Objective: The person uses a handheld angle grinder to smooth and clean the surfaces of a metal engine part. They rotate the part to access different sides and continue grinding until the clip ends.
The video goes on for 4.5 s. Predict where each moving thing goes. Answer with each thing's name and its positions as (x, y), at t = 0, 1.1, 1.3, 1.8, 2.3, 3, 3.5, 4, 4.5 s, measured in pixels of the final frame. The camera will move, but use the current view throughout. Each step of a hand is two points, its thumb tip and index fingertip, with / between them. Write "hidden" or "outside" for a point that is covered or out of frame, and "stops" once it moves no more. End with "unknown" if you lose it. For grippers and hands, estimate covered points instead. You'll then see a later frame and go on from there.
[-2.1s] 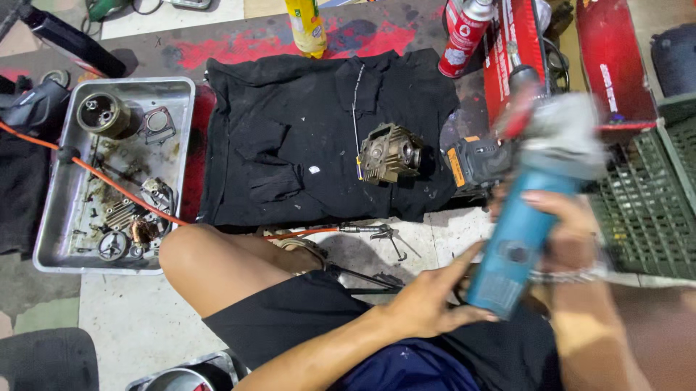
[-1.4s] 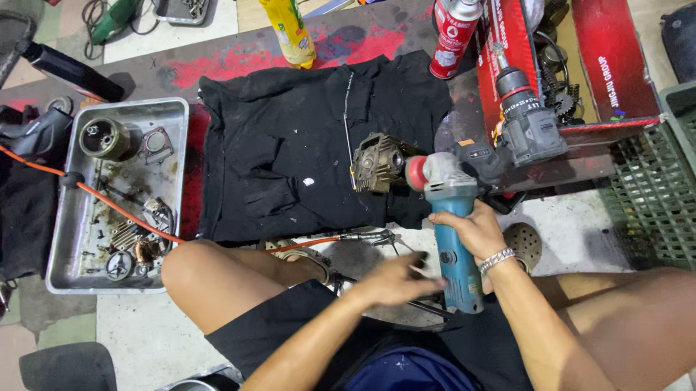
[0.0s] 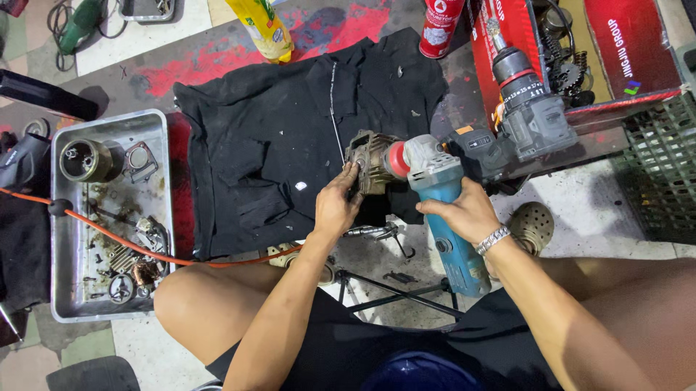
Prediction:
teal angle grinder: (445, 212) (441, 201) (437, 201) (435, 218) (449, 223) (440, 239) stops
right hand: (420, 207)/(434, 194) (416, 197)/(431, 185) (415, 198)/(432, 184) (412, 217)/(426, 194) (427, 218)/(440, 201) (423, 234)/(428, 223) stops

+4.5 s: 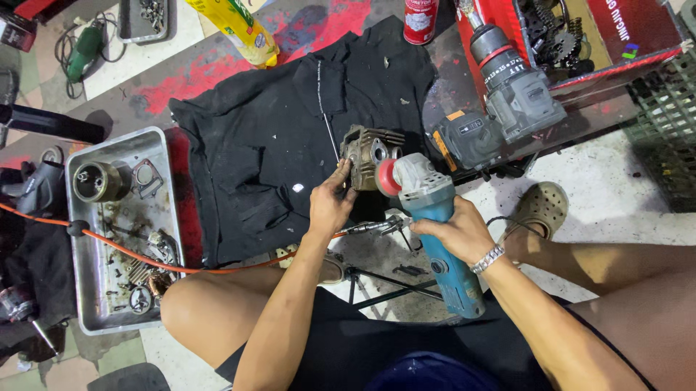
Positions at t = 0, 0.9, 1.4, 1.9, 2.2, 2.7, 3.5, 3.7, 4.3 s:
teal angle grinder: (436, 230) (441, 235) (441, 226) (450, 222) (443, 217) (446, 218) (442, 201) (441, 203) (439, 212)
left hand: (354, 191)/(348, 159) (354, 193)/(350, 160) (356, 193)/(351, 160) (371, 190)/(349, 160) (375, 190)/(352, 160) (377, 190)/(356, 156) (372, 191)/(351, 157) (374, 190)/(352, 156) (367, 195)/(354, 157)
right hand: (416, 228)/(424, 216) (420, 231)/(424, 219) (420, 222)/(425, 211) (427, 217)/(435, 204) (423, 214)/(431, 204) (426, 209)/(434, 203) (421, 200)/(434, 187) (420, 201)/(435, 186) (414, 212)/(434, 187)

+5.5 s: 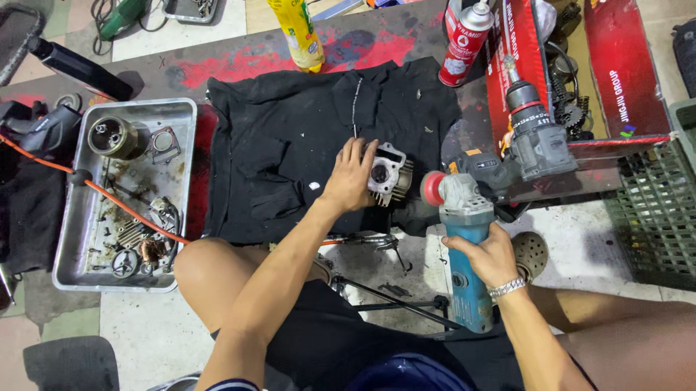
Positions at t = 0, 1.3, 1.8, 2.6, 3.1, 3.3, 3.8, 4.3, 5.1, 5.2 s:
teal angle grinder: (467, 245) (429, 210) (423, 201) (432, 180) (442, 178) (431, 186) (437, 204) (450, 210) (450, 240) (446, 243)
finned metal cylinder head: (388, 175) (388, 170) (388, 169) (386, 168) (394, 166) (388, 167) (392, 167) (398, 168) (403, 163) (403, 164)
left hand: (373, 198)/(374, 138) (361, 183)/(373, 138) (352, 128)/(374, 140) (341, 125)/(369, 139) (355, 129)/(373, 140) (360, 133)/(376, 141) (373, 146)/(375, 142) stops
right hand: (447, 241)/(464, 228) (409, 220)/(430, 193) (405, 210)/(424, 182) (408, 186)/(431, 164) (418, 183)/(443, 160) (410, 194)/(436, 167) (416, 211)/(441, 185) (430, 215)/(459, 191) (431, 247)/(448, 214) (427, 251)/(446, 218)

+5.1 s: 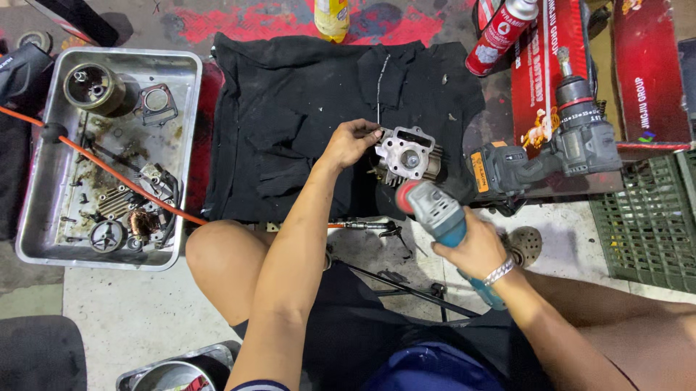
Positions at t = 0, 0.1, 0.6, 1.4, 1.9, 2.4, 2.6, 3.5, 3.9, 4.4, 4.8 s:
teal angle grinder: (454, 239) (450, 241) (469, 247) (478, 253) (476, 226) (473, 209) (472, 213) (441, 185) (441, 188) (459, 209) (456, 219)
finned metal cylinder head: (408, 155) (407, 156) (409, 161) (406, 164) (403, 163) (403, 163) (403, 164) (392, 165) (392, 165) (403, 164) (404, 162)
left hand: (379, 133)/(379, 129) (379, 135)/(378, 129) (382, 151)/(374, 141) (381, 150)/(370, 139) (388, 164)/(371, 135) (376, 159)/(372, 136) (376, 162)/(372, 135) (366, 178)/(367, 139) (366, 173)/(370, 137) (379, 155)/(368, 140) (377, 157)/(366, 143)
right hand: (435, 245)/(453, 213) (431, 248)/(450, 217) (447, 248)/(467, 226) (457, 252)/(478, 230) (452, 226)/(474, 205) (451, 211)/(473, 187) (450, 213)/(471, 188) (421, 185)/(443, 163) (422, 189)/(445, 168) (438, 211)/(467, 190) (433, 220)/(459, 196)

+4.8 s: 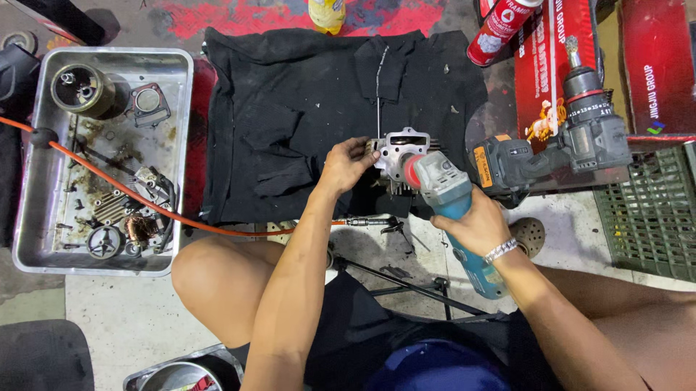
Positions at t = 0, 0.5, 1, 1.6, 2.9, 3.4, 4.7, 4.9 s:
teal angle grinder: (459, 217) (441, 245) (449, 245) (474, 243) (490, 216) (489, 233) (494, 258) (494, 257)
finned metal cylinder head: (405, 160) (407, 158) (405, 158) (407, 161) (406, 163) (407, 163) (412, 170) (407, 179)
left hand: (377, 155)/(365, 141) (377, 155)/(367, 139) (376, 154)/(368, 140) (384, 146)/(365, 148) (386, 149)/(367, 151) (386, 149)/(366, 150) (383, 139)/(380, 109) (385, 215)/(407, 143)
right hand: (436, 220)/(461, 193) (423, 251)/(441, 217) (428, 249)/(445, 219) (450, 243)/(473, 221) (465, 208)/(476, 198) (463, 229)/(474, 213) (471, 249)/(488, 236) (475, 247)/(490, 235)

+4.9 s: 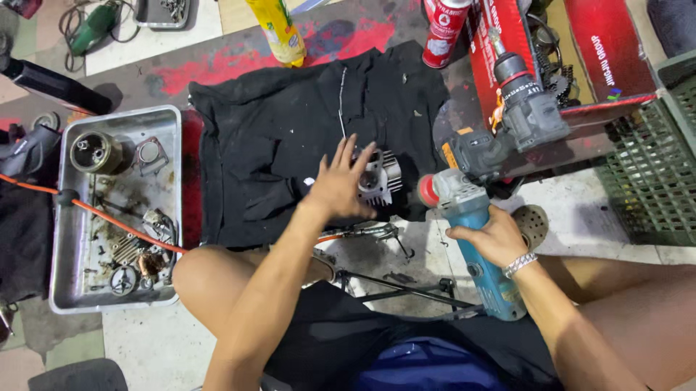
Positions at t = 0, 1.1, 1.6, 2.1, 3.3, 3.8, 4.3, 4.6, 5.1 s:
teal angle grinder: (474, 238) (473, 231) (448, 214) (449, 212) (458, 190) (473, 209) (457, 214) (466, 213) (473, 222)
finned metal cylinder head: (377, 177) (386, 158) (389, 158) (389, 160) (390, 158) (390, 150) stops
left hand: (365, 215)/(369, 144) (373, 154)/(357, 144) (378, 161)/(367, 152) (378, 169)/(368, 160) (384, 169)/(378, 149) (387, 152)/(351, 116) (394, 156)/(368, 131) stops
right hand: (451, 230)/(469, 217) (450, 230)/(472, 210) (428, 222)/(452, 196) (429, 220)/(448, 194) (438, 195)/(463, 169) (448, 211)/(465, 184) (438, 222)/(455, 195) (442, 218)/(458, 192) (448, 227)/(468, 205)

